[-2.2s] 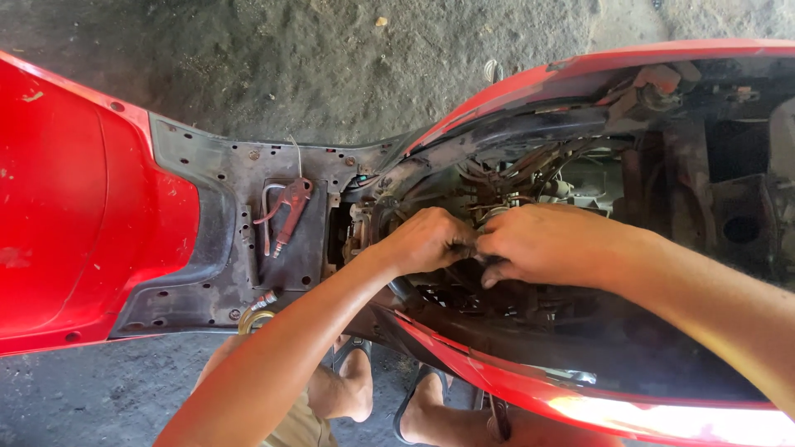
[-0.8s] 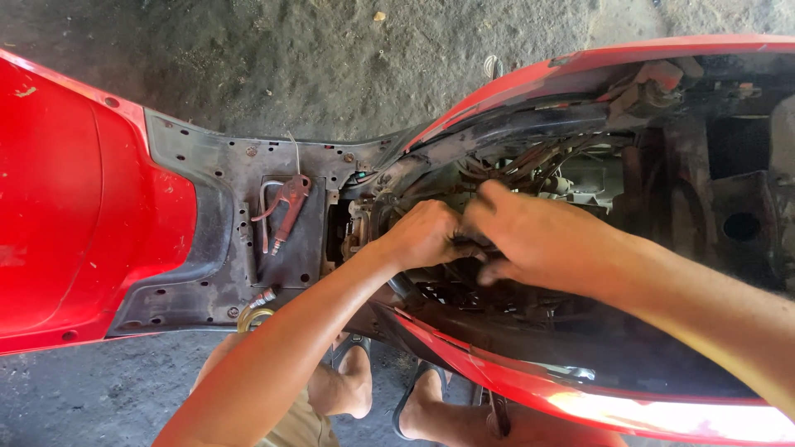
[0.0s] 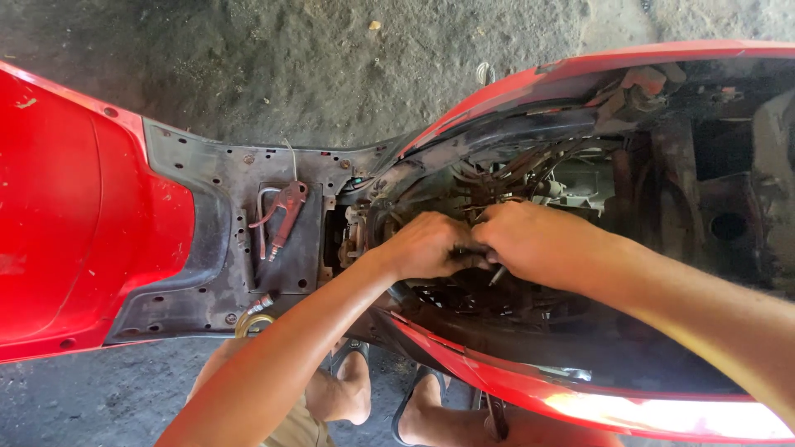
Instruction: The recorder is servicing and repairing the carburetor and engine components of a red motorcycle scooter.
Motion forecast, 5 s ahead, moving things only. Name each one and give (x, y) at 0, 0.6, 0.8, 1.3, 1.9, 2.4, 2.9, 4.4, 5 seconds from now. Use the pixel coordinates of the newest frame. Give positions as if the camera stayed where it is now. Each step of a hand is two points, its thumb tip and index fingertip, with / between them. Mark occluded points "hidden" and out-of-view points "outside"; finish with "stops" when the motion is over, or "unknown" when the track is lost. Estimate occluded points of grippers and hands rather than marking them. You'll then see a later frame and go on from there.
metal T-handle socket wrench: (497, 272) (488, 251) (502, 266) (514, 268) (504, 242) (499, 247) (497, 246) (490, 250) (488, 232)
left hand: (477, 266)/(484, 253) (466, 260)/(490, 256) (468, 263)/(489, 258) (490, 271)/(497, 265) (492, 261)/(502, 236) (492, 262)/(500, 246) (494, 263)/(500, 246) (483, 263)/(490, 243) (490, 267)/(492, 247)
right hand: (491, 261)/(492, 245) (500, 265)/(481, 230) (499, 265)/(487, 225) (553, 299)/(544, 276) (531, 253)/(537, 248) (491, 264)/(507, 249) (493, 261)/(502, 251) (492, 277)/(492, 225) (492, 251)/(496, 230)

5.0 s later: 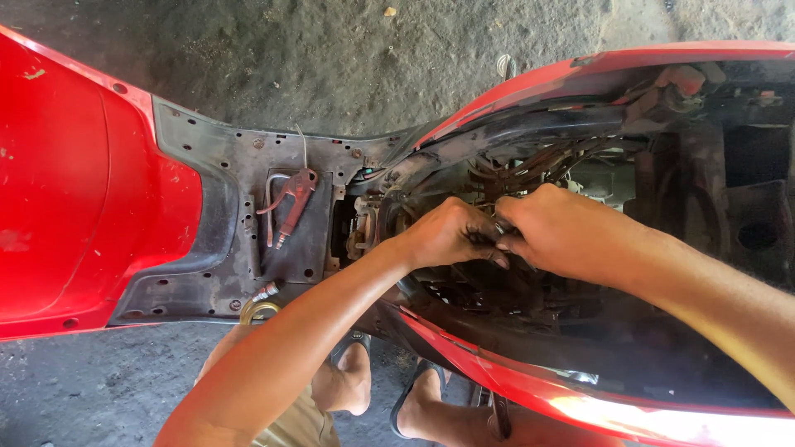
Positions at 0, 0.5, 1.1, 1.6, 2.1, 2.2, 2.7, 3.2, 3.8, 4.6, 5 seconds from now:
metal T-handle socket wrench: (501, 228) (503, 222) hidden hidden (505, 265) hidden hidden hidden (502, 273) (418, 166) (252, 251)
left hand: (500, 264)/(503, 244) (500, 262)/(504, 242) (490, 260)/(502, 242) (489, 263)/(492, 251) (491, 261)/(500, 246) (490, 260)/(499, 246) (487, 261)/(504, 245) (494, 267)/(505, 253) (497, 268)/(502, 256) (416, 193)/(418, 166) (233, 218)/(223, 203)
right hand: (504, 247)/(509, 226) (505, 240)/(515, 222) (487, 281)/(498, 240) (485, 267)/(489, 235) (494, 261)/(500, 235) (487, 264)/(498, 225) (491, 276)/(499, 232) (499, 270)/(499, 237) (506, 277)/(499, 242) (484, 200)/(519, 181) (512, 222)/(530, 184)

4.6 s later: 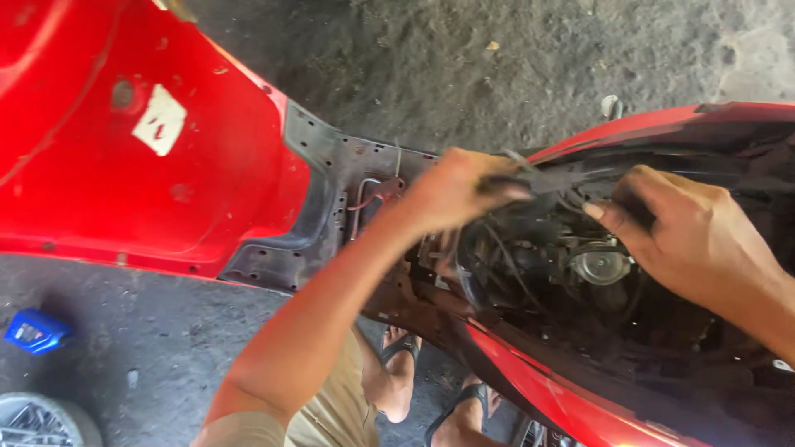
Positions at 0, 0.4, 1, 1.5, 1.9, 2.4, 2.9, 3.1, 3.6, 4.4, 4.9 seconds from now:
metal T-handle socket wrench: (528, 178) (349, 225) (352, 188) stops
carburetor with round silver cap: (600, 264) (600, 264) (605, 241) (602, 241) (601, 242) (598, 242) (604, 239) (605, 240) (599, 246) (595, 243) (595, 237)
left hand: (524, 196)/(530, 176) (347, 191)/(343, 177) (555, 251)/(582, 207) (553, 271)/(569, 222) (543, 265)/(570, 215) (540, 260)/(573, 211) (544, 263)/(568, 207) (554, 269)/(568, 209) (563, 269)/(575, 215) (559, 240)/(588, 211) (564, 237)/(588, 204)
right hand: (589, 213)/(627, 205) (606, 249)/(632, 220) (613, 291)/(609, 217) (604, 291)/(599, 214) (602, 277)/(600, 211) (599, 278)/(598, 216) (604, 278)/(596, 225) (607, 278)/(596, 223) (605, 281)/(607, 233) (610, 287)/(618, 224) (632, 292)/(612, 221)

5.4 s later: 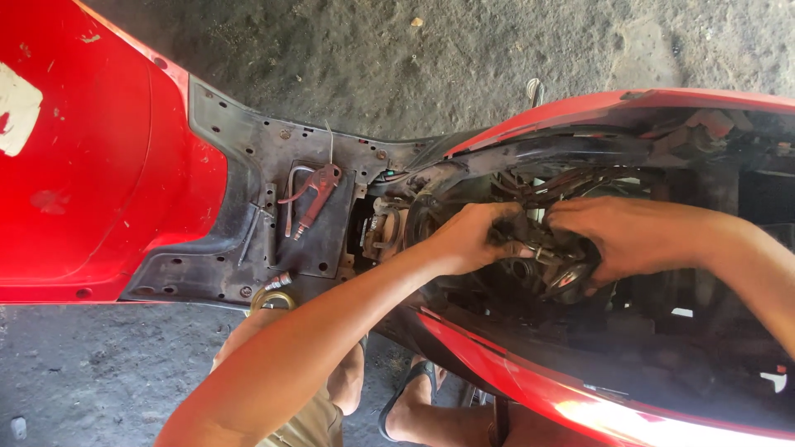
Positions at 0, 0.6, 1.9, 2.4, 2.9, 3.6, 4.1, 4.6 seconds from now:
carburetor with round silver cap: (556, 261) (552, 264) (566, 261) (568, 262) (559, 254) (551, 272) (540, 277) (553, 283)
left hand: (530, 258)/(529, 225) (528, 259)/(539, 223) (535, 285)/(587, 222) (539, 277)/(584, 226) (536, 280)/(591, 220) (533, 292)/(593, 230) (512, 300)/(576, 207) (523, 312)/(557, 241)
right hand: (585, 293)/(547, 244) (587, 285)/(550, 238) (584, 291)/(581, 265) (596, 245)/(607, 226) (618, 237)/(597, 212) (591, 259)/(579, 246) (576, 277)/(567, 260) (584, 270)/(581, 262)

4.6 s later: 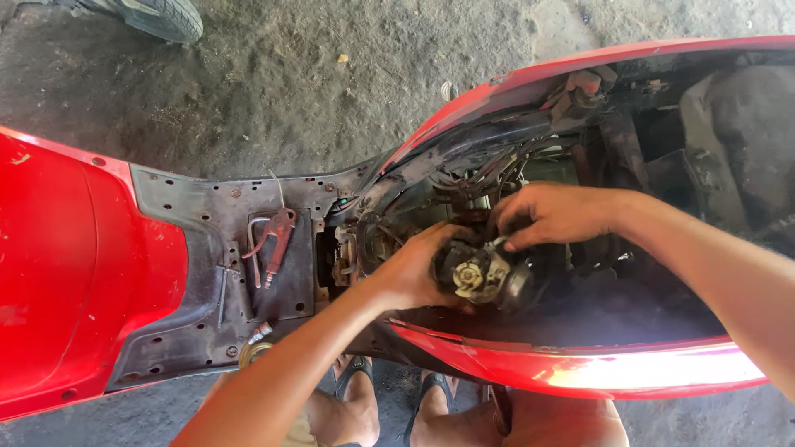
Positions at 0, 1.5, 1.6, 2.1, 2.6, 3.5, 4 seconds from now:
carburetor with round silver cap: (487, 274) (498, 247) (495, 246) (488, 244) (485, 246) (481, 251) (485, 238)
left hand: (469, 312)/(474, 236) (460, 268)/(466, 233) (456, 257)/(462, 230) (445, 237)/(459, 232) (443, 236)/(454, 226) (446, 235)/(453, 219) (465, 282)/(470, 269)
right hand: (509, 252)/(507, 245) (514, 215)/(507, 209) (513, 213)/(505, 207) (511, 215)/(504, 207) (505, 218)/(499, 213) (501, 230)/(512, 226) (506, 213)/(513, 213)

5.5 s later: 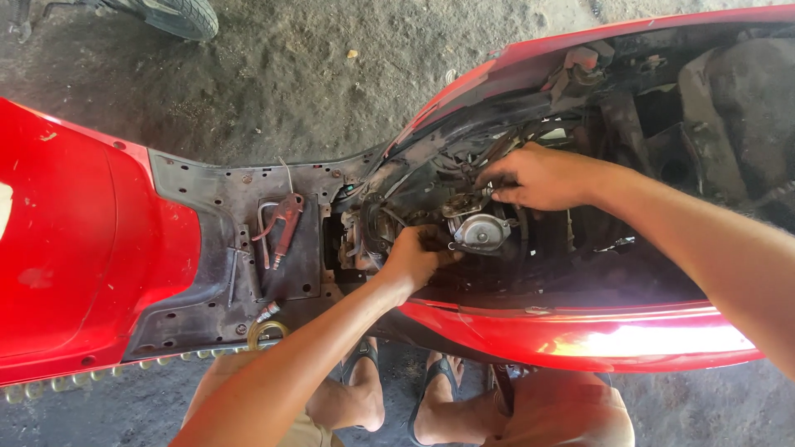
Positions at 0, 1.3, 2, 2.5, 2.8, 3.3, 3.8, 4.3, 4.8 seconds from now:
carburetor with round silver cap: (478, 226) (481, 218) (484, 220) (483, 219) (477, 229) (473, 239) (477, 240) (475, 234) (460, 252)
left hand: (460, 256)/(457, 247) (453, 247)/(445, 233) (454, 244)/(450, 232) (442, 252)/(437, 235) (436, 290)/(443, 271) (426, 291)/(458, 264) (414, 264)/(431, 248) (445, 260)/(445, 181) (449, 295)/(467, 202)
right hand: (494, 198)/(478, 184) (499, 191)/(486, 180) (501, 194)/(484, 182) (501, 195)/(486, 182) (497, 212)/(482, 192) (491, 220)/(480, 202) (494, 221)/(485, 207) (493, 209)/(485, 197) (475, 232)/(459, 220)

